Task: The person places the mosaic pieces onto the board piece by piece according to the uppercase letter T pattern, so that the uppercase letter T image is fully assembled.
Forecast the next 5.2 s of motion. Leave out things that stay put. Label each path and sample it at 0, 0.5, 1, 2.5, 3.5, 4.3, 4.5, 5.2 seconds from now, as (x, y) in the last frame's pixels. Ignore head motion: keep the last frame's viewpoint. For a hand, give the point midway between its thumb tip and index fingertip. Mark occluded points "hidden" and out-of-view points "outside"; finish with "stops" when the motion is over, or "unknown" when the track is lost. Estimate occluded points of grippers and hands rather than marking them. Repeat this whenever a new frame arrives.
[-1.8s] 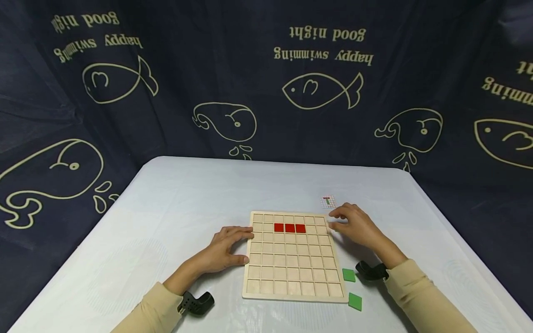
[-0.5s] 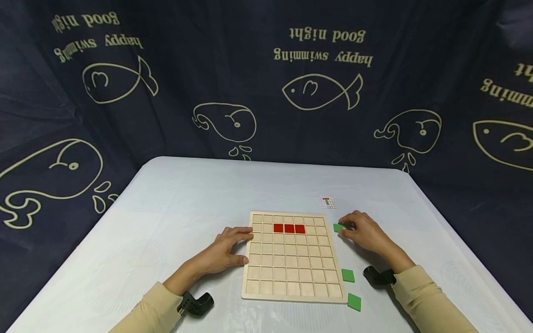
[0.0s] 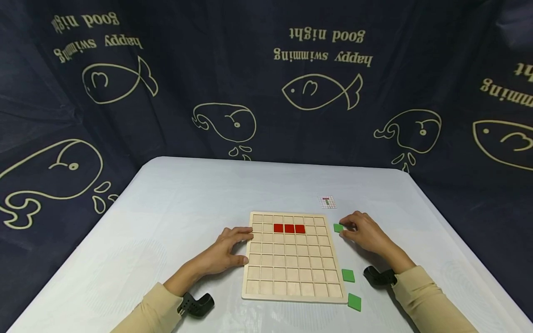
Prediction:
green square tile: (338, 228) (338, 228) (339, 228) (333, 226) (317, 227) (300, 232) (296, 233) (292, 236)
right hand: (343, 229) (343, 230) (344, 230) (338, 228) (321, 229) (303, 234) (300, 236) (294, 240)

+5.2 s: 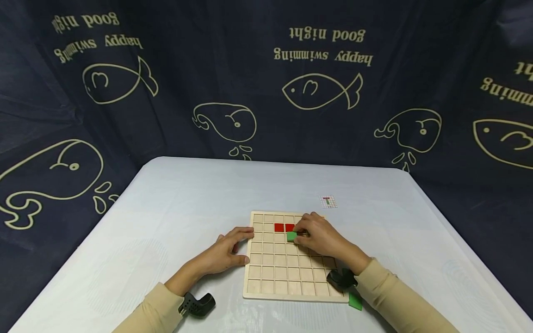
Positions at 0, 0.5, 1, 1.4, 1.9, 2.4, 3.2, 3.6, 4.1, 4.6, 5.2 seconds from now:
right hand: (294, 239) (294, 240) (294, 240) (293, 241) (293, 238) (308, 230) (333, 241) (338, 250) (344, 258) (349, 268) (352, 276)

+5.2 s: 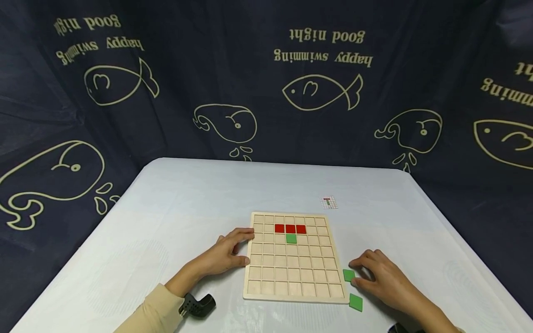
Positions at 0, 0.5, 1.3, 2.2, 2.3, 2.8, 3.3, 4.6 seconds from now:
green square tile: (349, 276) (349, 275) (350, 267) (324, 252) (320, 251) (311, 245) (302, 243) (294, 248)
right hand: (352, 277) (353, 278) (354, 272) (328, 256) (325, 255) (316, 248) (306, 245) (296, 252)

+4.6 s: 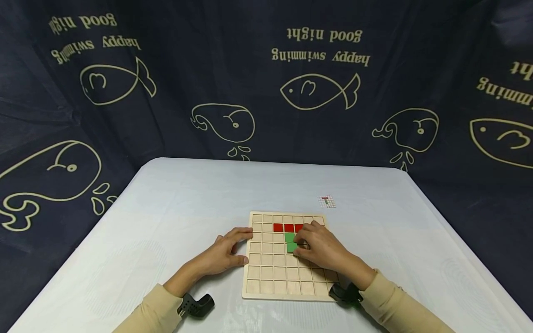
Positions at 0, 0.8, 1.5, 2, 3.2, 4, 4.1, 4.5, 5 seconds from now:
right hand: (295, 251) (293, 251) (294, 252) (297, 250) (328, 257) (340, 272) (342, 274) (346, 283) (349, 292)

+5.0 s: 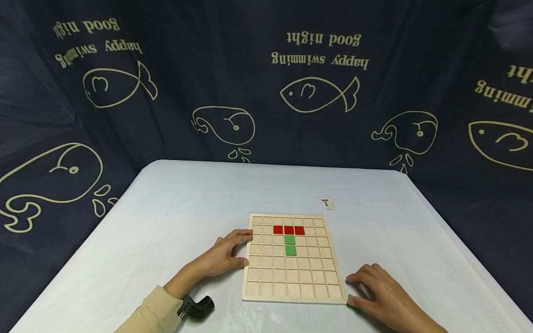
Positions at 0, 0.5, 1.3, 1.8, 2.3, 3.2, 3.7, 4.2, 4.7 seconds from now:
green square tile: (351, 306) (354, 300) (355, 298) (355, 298) (356, 296) (344, 282) (331, 274) (320, 267) (308, 264)
right hand: (348, 294) (350, 300) (356, 303) (358, 304) (358, 302) (346, 286) (334, 277) (323, 270) (311, 267)

